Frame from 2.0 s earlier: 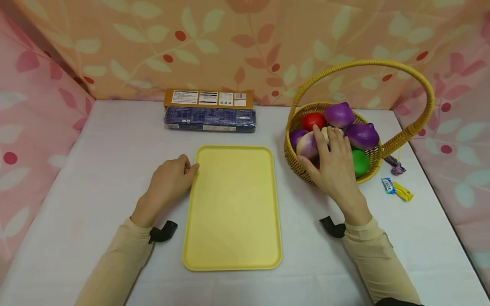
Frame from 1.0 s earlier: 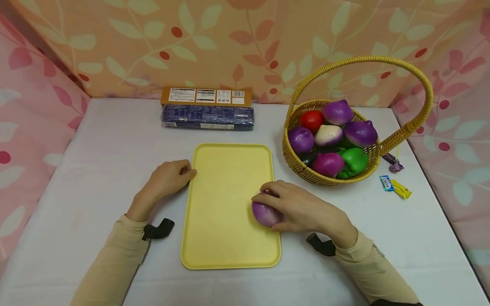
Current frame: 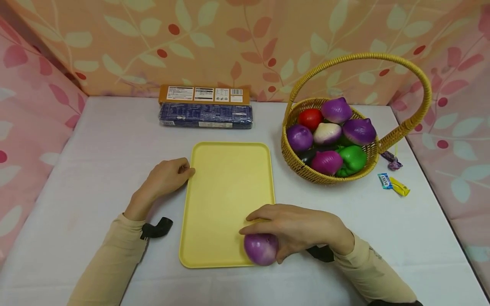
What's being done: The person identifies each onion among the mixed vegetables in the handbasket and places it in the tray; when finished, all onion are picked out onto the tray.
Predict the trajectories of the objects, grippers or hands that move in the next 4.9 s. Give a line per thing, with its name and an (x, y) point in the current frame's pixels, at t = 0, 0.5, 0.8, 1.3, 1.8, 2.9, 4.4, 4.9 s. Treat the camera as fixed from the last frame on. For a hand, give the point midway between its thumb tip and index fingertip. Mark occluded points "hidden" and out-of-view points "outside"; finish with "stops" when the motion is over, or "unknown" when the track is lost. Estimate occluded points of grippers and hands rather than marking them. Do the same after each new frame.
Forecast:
magenta onion: (327, 162) (327, 162) (323, 161) (319, 150) (262, 207) (262, 213) stops
dark purple onion: (360, 131) (360, 131) (360, 131) (360, 131) (360, 131) (360, 131) (261, 174) (257, 181)
right hand: (259, 251) (299, 156) (323, 151) (316, 146) (260, 209) (278, 187) (258, 184) (258, 185)

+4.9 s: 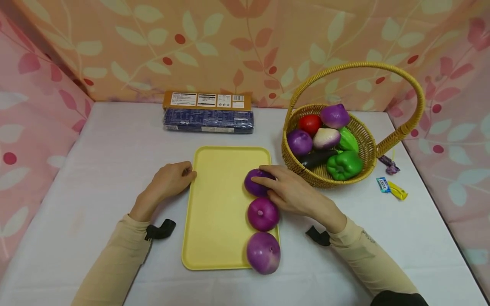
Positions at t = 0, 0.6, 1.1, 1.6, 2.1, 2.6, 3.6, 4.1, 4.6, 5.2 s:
white onion: (326, 139) (326, 139) (323, 136) (323, 138) (307, 132) (259, 149) (255, 156) stops
large violet onion: (335, 116) (335, 116) (335, 116) (335, 116) (335, 116) (335, 116) (335, 116) (335, 116) (326, 138) (324, 138)
right hand: (260, 187) (261, 185) (319, 130) (324, 138) (307, 133) (261, 151) (256, 154) (277, 144) (327, 125) (325, 135)

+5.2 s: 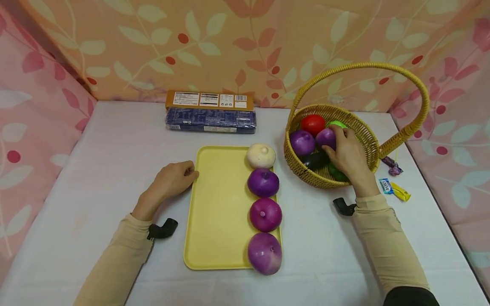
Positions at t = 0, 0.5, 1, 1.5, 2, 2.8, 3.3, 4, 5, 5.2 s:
large violet onion: (327, 139) (328, 128) (261, 184) (232, 225) (228, 242) stops
round purple onion: (302, 143) (302, 143) (302, 143) (302, 143) (302, 143) (302, 143) (302, 143) (302, 143) (311, 129) (293, 135)
right hand: (328, 136) (329, 126) (261, 185) (229, 230) (224, 245) (224, 249) (225, 250) (296, 136) (310, 127) (291, 137)

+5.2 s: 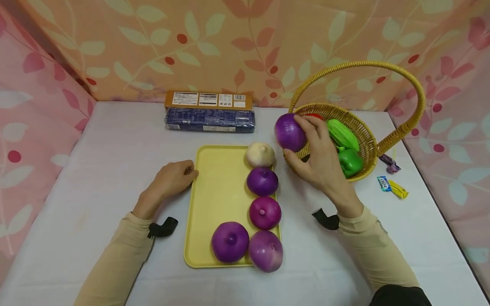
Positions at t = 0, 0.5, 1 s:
round purple onion: (291, 133) (230, 198) (232, 205)
right hand: (289, 136) (227, 205) (231, 212)

